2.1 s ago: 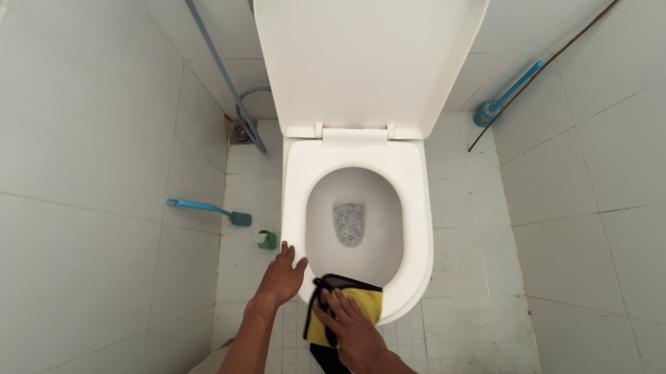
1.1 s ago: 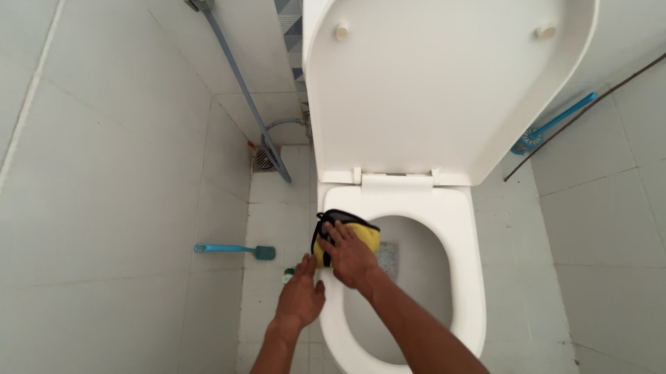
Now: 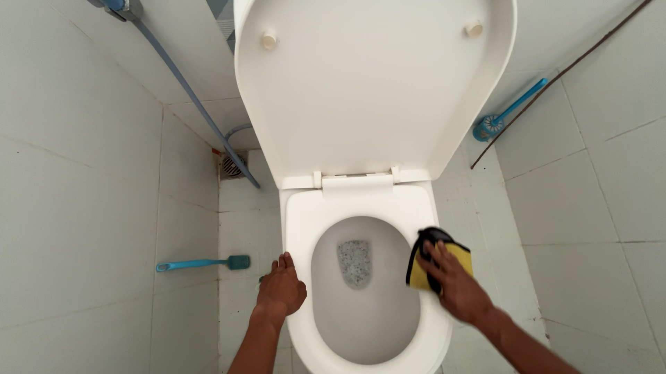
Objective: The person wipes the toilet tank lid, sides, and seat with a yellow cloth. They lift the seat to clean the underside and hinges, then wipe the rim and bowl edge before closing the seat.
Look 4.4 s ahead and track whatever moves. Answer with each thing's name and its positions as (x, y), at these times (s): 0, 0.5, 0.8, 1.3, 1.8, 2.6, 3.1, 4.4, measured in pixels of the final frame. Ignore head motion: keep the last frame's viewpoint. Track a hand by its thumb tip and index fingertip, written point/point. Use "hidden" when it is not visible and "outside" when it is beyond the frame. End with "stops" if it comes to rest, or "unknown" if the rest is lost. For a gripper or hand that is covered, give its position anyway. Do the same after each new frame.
yellow cloth with black trim: (439, 262) (444, 244) (426, 231) (349, 204) (351, 174) (308, 218) (298, 278) (303, 260)
left hand: (296, 284)/(285, 255) (335, 262)/(330, 249) (395, 266)/(389, 236) (366, 250)/(373, 223) (366, 220)/(364, 180) (323, 248)/(315, 217) (321, 306)/(294, 278) (312, 286)/(304, 249)
right hand: (442, 288)/(416, 254) (454, 241)/(443, 240) (447, 227)/(428, 217) (384, 201)/(362, 199) (393, 172)/(368, 191) (413, 227)/(418, 200) stops

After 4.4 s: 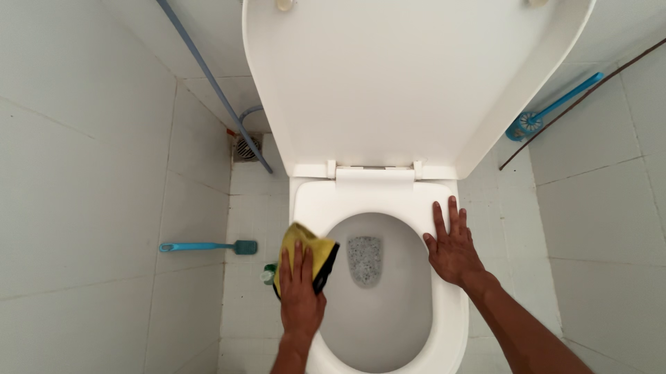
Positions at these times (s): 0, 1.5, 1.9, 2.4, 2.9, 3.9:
yellow cloth with black trim: (307, 260) (402, 370) (445, 344) (462, 259) (544, 13) outside
white toilet lid: (398, 60) (398, 60) (398, 60) (398, 60) (397, 42) (398, 33)
left hand: (314, 287)/(308, 248) outside/(414, 358) (444, 345)/(433, 327) (410, 224)/(405, 221) outside outside
right hand: (427, 233)/(437, 205) (463, 326)/(466, 304) (498, 340)/(495, 309) (464, 260)/(443, 253) (480, 34)/(546, 11) (437, 36)/outside

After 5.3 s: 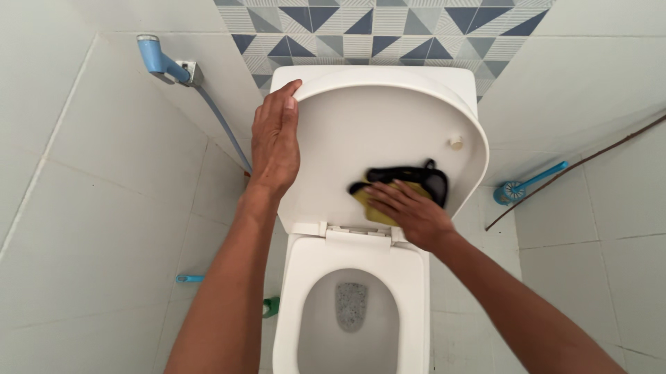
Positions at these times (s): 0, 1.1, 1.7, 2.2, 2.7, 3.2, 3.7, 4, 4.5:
yellow cloth with black trim: (400, 193) (393, 181) (343, 158) (404, 163) (371, 170) (399, 169) (345, 170) (384, 192) (374, 155)
right hand: (408, 215)/(367, 198) (397, 206)/(359, 180) (342, 190)/(304, 164) (408, 195)/(367, 161) (372, 199)/(335, 162) (385, 208)/(371, 158) (340, 199)/(308, 167) (388, 218)/(353, 192) (366, 191)/(345, 144)

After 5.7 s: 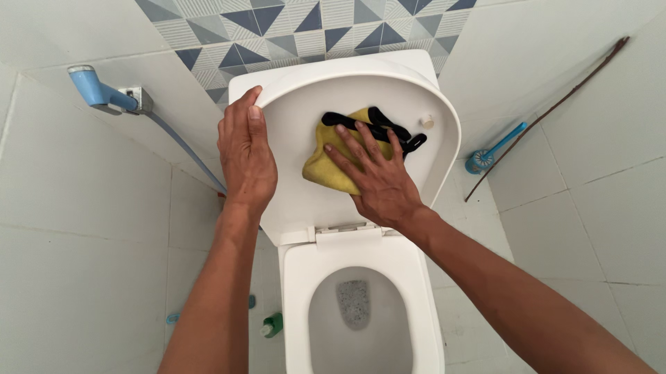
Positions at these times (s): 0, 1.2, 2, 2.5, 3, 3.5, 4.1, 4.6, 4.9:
yellow cloth with black trim: (356, 149) (307, 143) (393, 186) (386, 203) (334, 220) (306, 192) (374, 119) (321, 135) (391, 119)
white toilet lid: (352, 150) (346, 150) (343, 150) (344, 149) (336, 149) (339, 149) (342, 147) (348, 152) (352, 146)
right hand: (355, 193)/(328, 148) (311, 183)/(280, 140) (409, 203)/(375, 177) (398, 216)/(364, 193) (342, 233)/(311, 213) (310, 211)/(288, 195) (374, 148)/(370, 89) (328, 174)/(306, 123) (383, 146)/(397, 88)

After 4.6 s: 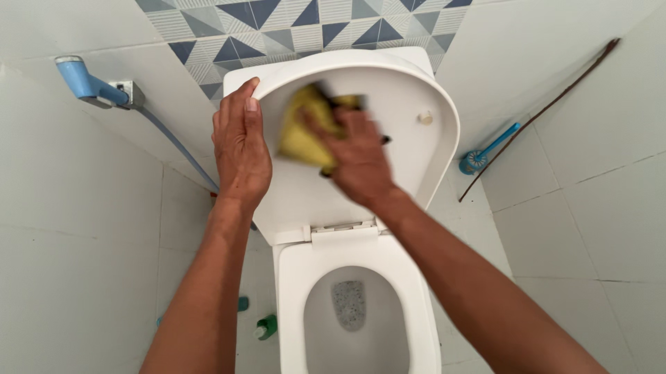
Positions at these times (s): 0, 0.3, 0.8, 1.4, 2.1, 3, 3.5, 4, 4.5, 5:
yellow cloth with black trim: (321, 128) (391, 111) (330, 139) (399, 172) (317, 216) (421, 177) (442, 82) (300, 71) (386, 76) (405, 106)
white toilet lid: (349, 143) (352, 138) (353, 140) (348, 137) (349, 139) (355, 138) (353, 143) (355, 148) (352, 156) (357, 183)
left hand: (252, 97)/(261, 80) (253, 94)/(261, 75) (253, 99)/(261, 79) (250, 97)/(259, 78) (250, 103)/(258, 80) (255, 95)/(263, 76) (256, 96)/(263, 79) (257, 97)/(264, 89) (259, 112)/(266, 93) (262, 149)/(270, 120)
right hand: (328, 167)/(306, 116) (383, 139)/(397, 79) (348, 175)/(315, 129) (387, 189)/(420, 156) (317, 212)/(308, 205) (437, 173)/(426, 164) (442, 84)/(441, 75) (259, 111)/(276, 69) (359, 80)/(379, 54) (375, 117)/(399, 80)

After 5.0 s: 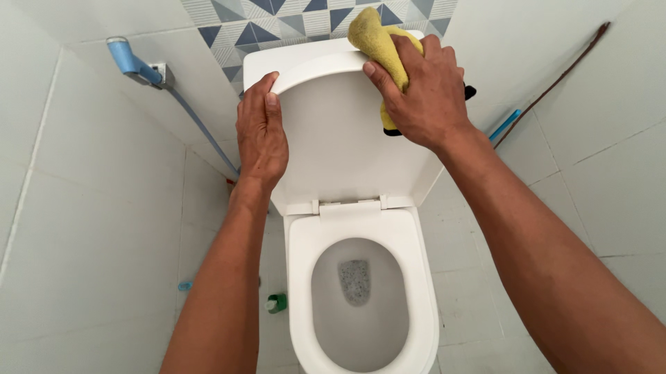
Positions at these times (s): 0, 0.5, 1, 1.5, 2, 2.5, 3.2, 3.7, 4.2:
yellow cloth with black trim: (393, 62) (392, 91) (402, 148) (409, 216) (413, 248) (423, 306) (481, 326) (472, 346) (457, 365)
white toilet lid: (352, 131) (346, 152) (344, 185) (344, 224) (347, 259) (355, 286) (363, 305) (363, 307) (366, 301)
left hand: (272, 92)/(279, 77) (265, 122)/(271, 100) (267, 177)/(272, 146) (277, 246)/(280, 208) (283, 282)/(274, 239) (270, 301)/(283, 295) (288, 339)/(301, 347) (298, 366)/(290, 370) (315, 369)/(304, 371)
right hand: (367, 70)/(389, 42) (369, 103)/(392, 68) (377, 175)/(400, 123) (391, 249)/(403, 192) (402, 282)/(407, 226) (427, 348)/(412, 299) (481, 323)/(481, 297) (466, 339)/(468, 335) (450, 362)/(462, 340)

